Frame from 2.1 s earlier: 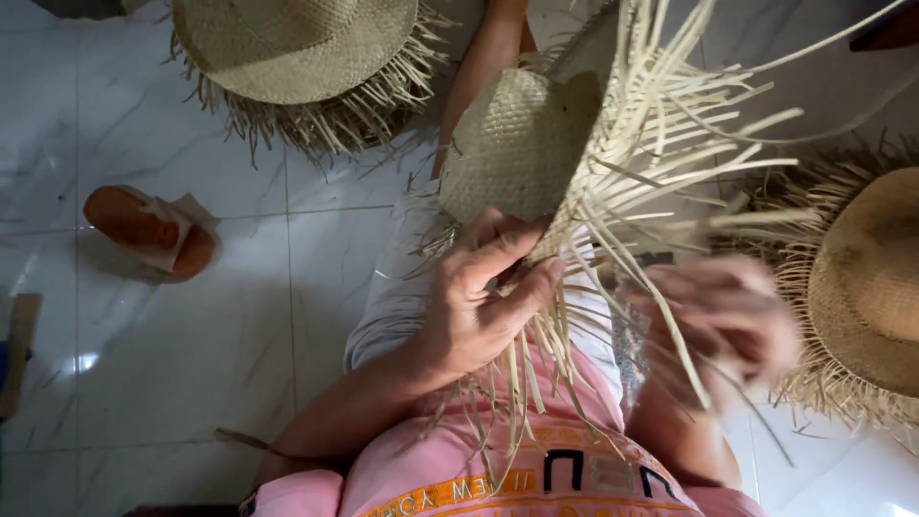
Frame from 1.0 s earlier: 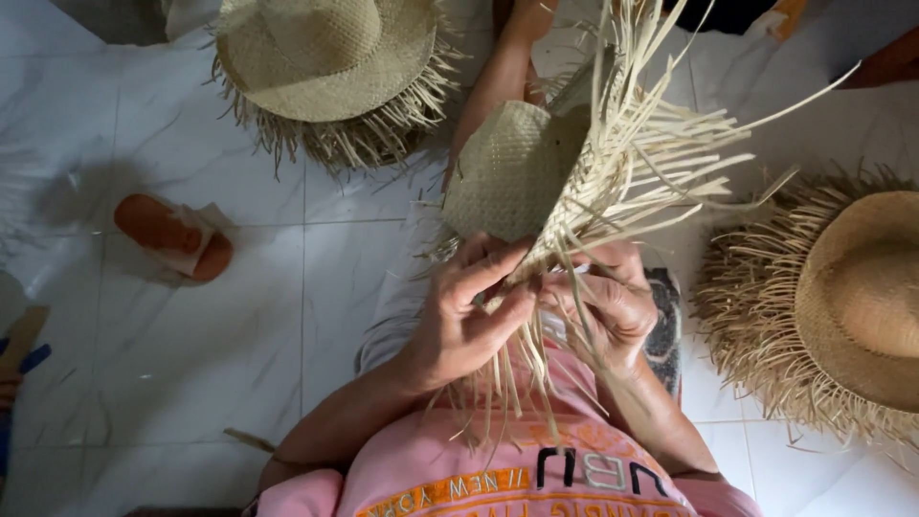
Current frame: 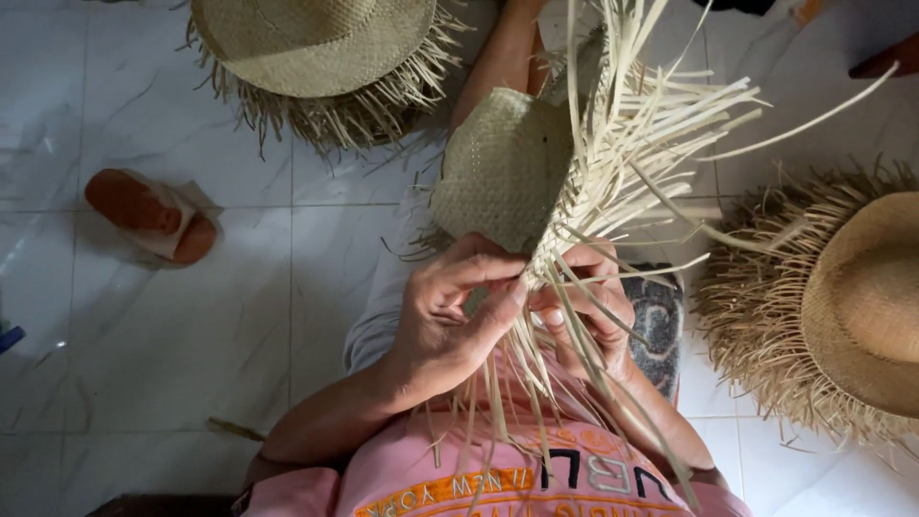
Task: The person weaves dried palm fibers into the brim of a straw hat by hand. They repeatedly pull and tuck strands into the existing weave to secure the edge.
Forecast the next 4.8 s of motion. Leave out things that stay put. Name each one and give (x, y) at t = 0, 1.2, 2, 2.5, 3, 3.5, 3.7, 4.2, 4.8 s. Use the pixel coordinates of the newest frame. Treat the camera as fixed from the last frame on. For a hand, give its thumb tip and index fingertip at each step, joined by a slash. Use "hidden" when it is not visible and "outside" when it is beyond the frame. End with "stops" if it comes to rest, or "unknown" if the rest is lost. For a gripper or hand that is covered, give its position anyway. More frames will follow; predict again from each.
pale straw hat with unfinished fringed brim: (554, 165) (550, 157) (589, 147) (595, 146) (589, 141) (581, 143) (577, 142) stops
left hand: (524, 284)/(534, 281) (519, 260)/(523, 270) (551, 263)/(563, 248) (557, 264)/(570, 224) (552, 266)/(567, 230) (556, 267)/(566, 242) (551, 267)/(560, 249) (538, 261)/(557, 241) (546, 259)/(544, 250)
right hand: (545, 310)/(530, 301) (524, 300)/(521, 299) (571, 288)/(575, 281) (557, 278)/(571, 269) (558, 298)/(564, 287) (600, 297)/(586, 286) (588, 311)/(582, 294) (602, 308)/(592, 294) (561, 306)/(548, 299)

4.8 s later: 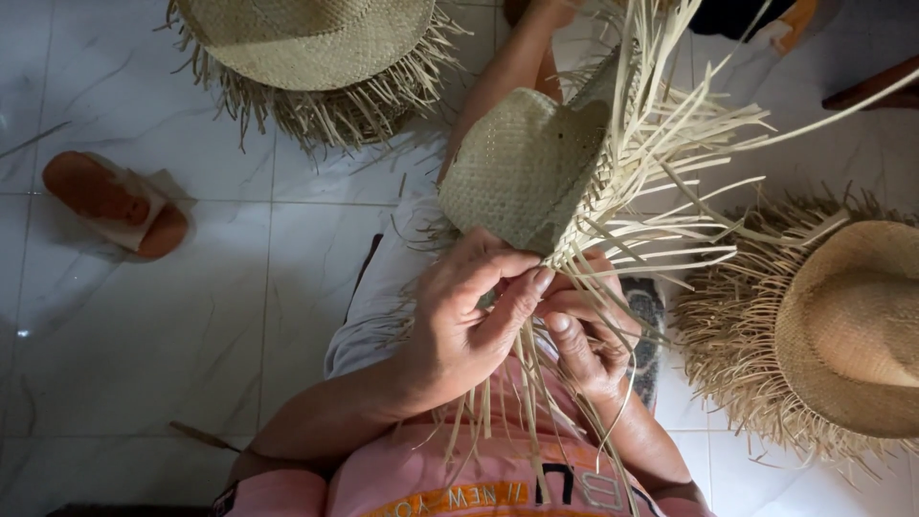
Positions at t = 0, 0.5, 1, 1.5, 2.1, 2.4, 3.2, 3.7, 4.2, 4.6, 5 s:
pale straw hat with unfinished fringed brim: (572, 161) (568, 157) (582, 156) (586, 165) (572, 159) (573, 152) (597, 150) (584, 153) (585, 154) (577, 154) (570, 152)
left hand: (541, 274)/(540, 265) (532, 266)/(535, 257) (528, 272)/(550, 260) (537, 280)/(557, 272) (543, 269)/(543, 274) (532, 246)/(546, 254) (547, 274)/(559, 263) (551, 264)/(551, 268) (538, 269)/(549, 252) (542, 264)/(549, 257) (542, 262)/(544, 262)
right hand: (553, 321)/(539, 313) (545, 326)/(534, 316) (552, 291)/(557, 285) (551, 289)/(558, 294) (554, 303)/(544, 297) (556, 312)/(557, 307) (582, 302)/(569, 281) (581, 301)/(548, 293) (561, 298)/(553, 290) (550, 298)/(545, 290) (551, 302)/(538, 287)

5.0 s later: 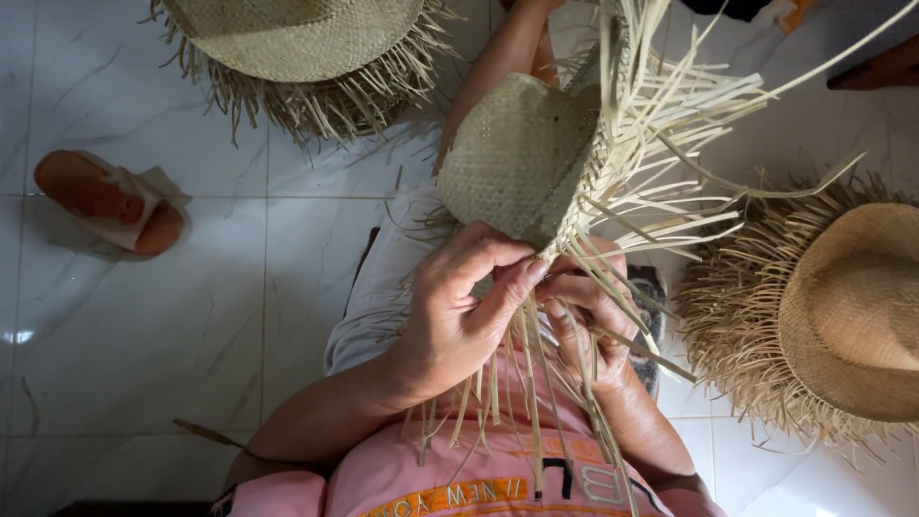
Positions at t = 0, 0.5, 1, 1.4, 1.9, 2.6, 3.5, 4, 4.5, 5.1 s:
pale straw hat with unfinished fringed brim: (566, 146) (564, 140) (572, 142) (562, 142) (551, 140) (584, 141) (583, 137) (528, 138) (510, 152) (511, 152)
left hand: (538, 262)/(539, 262) (521, 248)/(531, 241) (528, 261)/(539, 247) (538, 256)/(542, 250) (529, 254)/(531, 249) (529, 253)/(539, 233) (557, 253)/(567, 254) (531, 240)/(535, 214) (519, 270)/(528, 245) (523, 268)/(528, 248)
right hand: (548, 301)/(535, 287) (545, 315)/(545, 306) (542, 285)/(546, 278) (550, 291)/(541, 278) (548, 303)/(531, 282) (547, 290)/(551, 282) (571, 315)/(585, 311) (557, 297)/(578, 295) (540, 287)/(539, 276) (537, 270)/(551, 262)

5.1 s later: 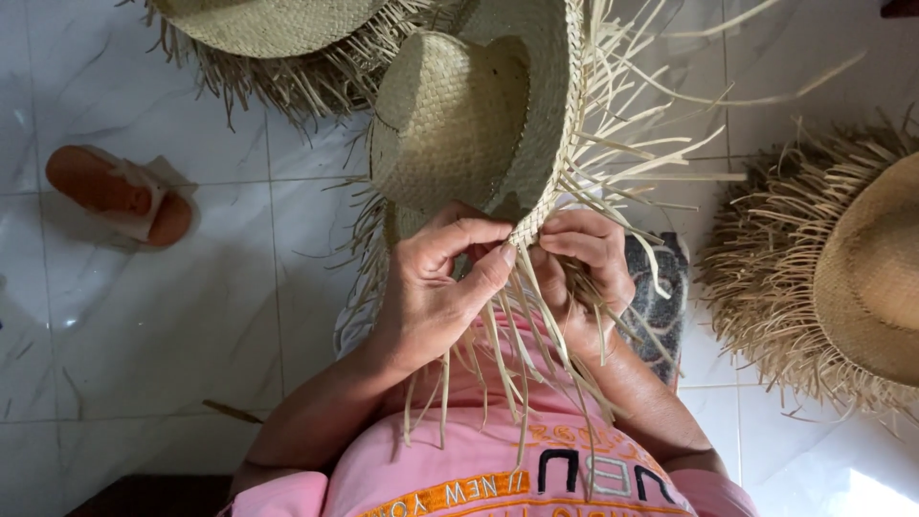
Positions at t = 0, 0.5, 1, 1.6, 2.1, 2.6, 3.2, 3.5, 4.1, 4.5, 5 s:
left hand: (513, 249)/(518, 227) (502, 243)/(506, 225) (508, 252)/(514, 233) (510, 251)/(514, 227) (510, 251)/(515, 225) (511, 250)/(515, 224) (506, 247)/(509, 223) (508, 250)/(515, 233) (509, 246)/(501, 243) (498, 231)/(496, 230) (487, 237)/(491, 230)
right hand: (531, 250)/(546, 241) (589, 372)/(565, 360) (576, 251)/(540, 252) (537, 250)/(535, 246) (525, 257)/(531, 254) (522, 251)/(534, 237) (539, 238)/(529, 239) (520, 264)/(528, 266) (492, 282)/(505, 310) (511, 266)/(510, 271) (489, 268)/(492, 266)

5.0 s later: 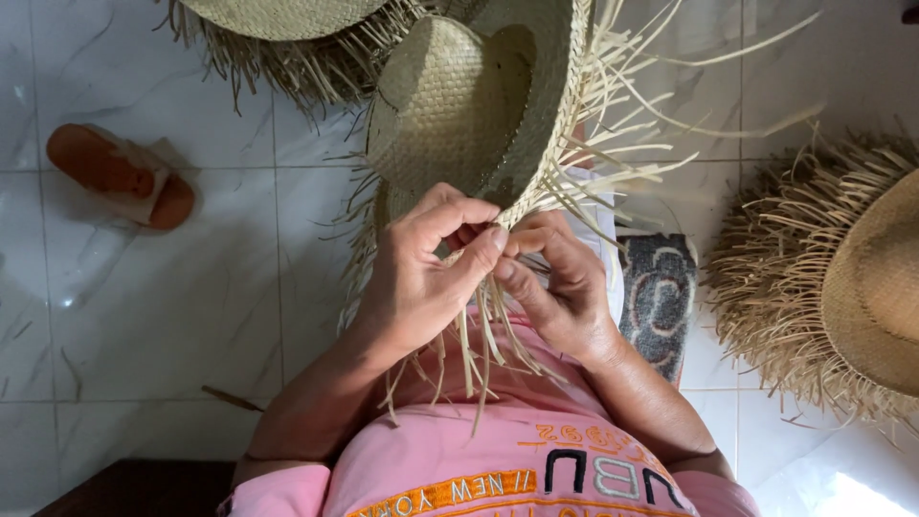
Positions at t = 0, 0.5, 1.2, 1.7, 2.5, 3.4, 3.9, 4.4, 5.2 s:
pale straw hat with unfinished fringed brim: (497, 106) (496, 108) (497, 110) (615, 132) (507, 118) (493, 129) (490, 131) (502, 127) (610, 88)
left hand: (500, 228)/(505, 221) (509, 233)/(502, 226) (507, 225)/(502, 229) (617, 366)/(629, 328) (509, 250)/(506, 223) (498, 239)/(491, 230) (497, 238)/(488, 228) (499, 215)/(497, 232) (551, 253)/(533, 234)
right hand: (500, 260)/(502, 258) (492, 263)/(505, 281) (489, 267)/(502, 287) (689, 365)/(676, 358) (520, 260)/(509, 247) (526, 262)/(506, 261) (523, 269)/(509, 268) (513, 277)/(508, 267) (516, 270)/(519, 259)

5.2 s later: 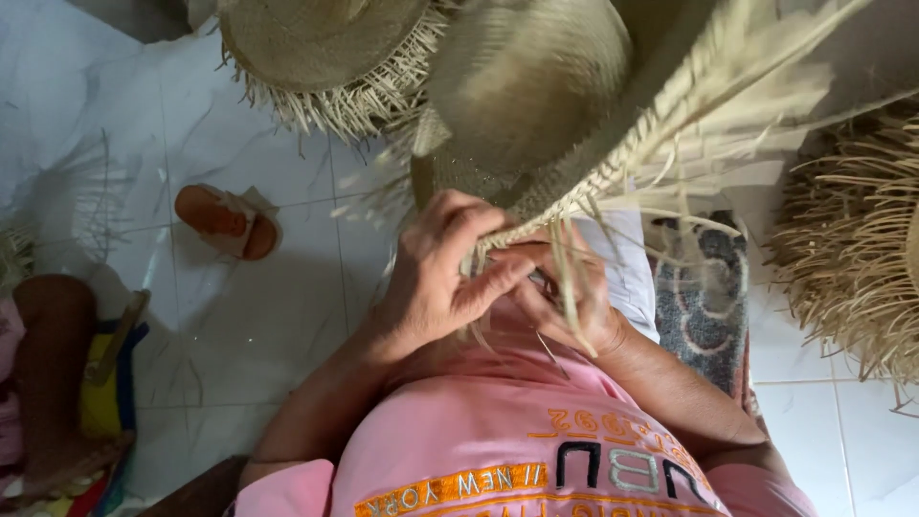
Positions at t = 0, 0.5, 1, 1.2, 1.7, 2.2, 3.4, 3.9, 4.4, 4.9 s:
pale straw hat with unfinished fringed brim: (560, 95) (547, 111) (507, 112) (501, 111) (494, 110) (488, 114) stops
left hand: (518, 249)/(505, 235) (524, 218)/(525, 218) (507, 230)/(511, 205) (507, 233)/(510, 209) (511, 236)/(503, 222) (505, 234)/(502, 220) (492, 222)/(495, 220) (493, 222)/(502, 217) (507, 222)/(506, 216) (502, 220)/(506, 224)
right hand: (508, 271)/(509, 261) (526, 281)/(523, 250) (525, 240)/(538, 221) (520, 244)/(538, 211) (525, 240)/(538, 229) (505, 255)/(518, 242) (517, 246)/(511, 248) (512, 264)/(526, 244) (518, 253)/(519, 244) (522, 244)/(514, 240)

